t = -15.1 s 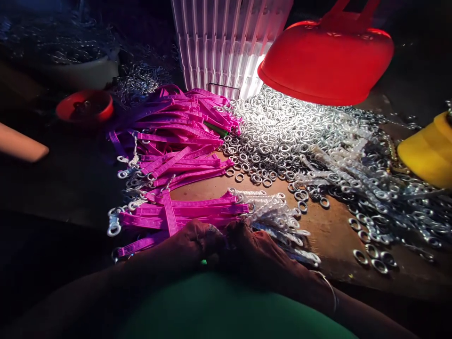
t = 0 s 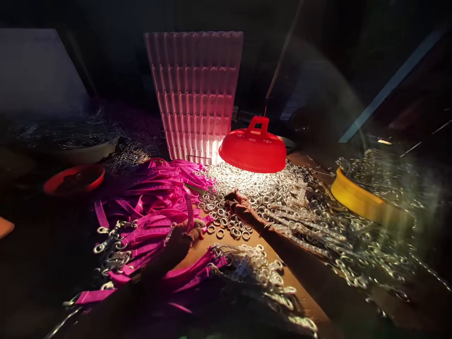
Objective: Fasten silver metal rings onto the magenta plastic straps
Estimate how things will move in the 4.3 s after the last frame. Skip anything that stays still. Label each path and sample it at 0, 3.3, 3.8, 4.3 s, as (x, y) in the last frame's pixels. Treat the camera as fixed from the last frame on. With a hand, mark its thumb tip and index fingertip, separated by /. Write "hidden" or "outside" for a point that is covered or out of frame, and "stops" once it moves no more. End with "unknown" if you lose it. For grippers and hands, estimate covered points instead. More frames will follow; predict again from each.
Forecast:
magenta plastic strap: (190, 213) (212, 226) (206, 234) (187, 251)
silver metal ring: hidden (233, 212) (224, 217) hidden
left hand: (202, 226)/(203, 228) (220, 213)/(215, 218) (219, 221)/(213, 229) (217, 222)/(209, 231)
right hand: (226, 201)/(226, 200) (228, 209)/(226, 213) (225, 219)/(225, 218) (211, 229)/(211, 225)

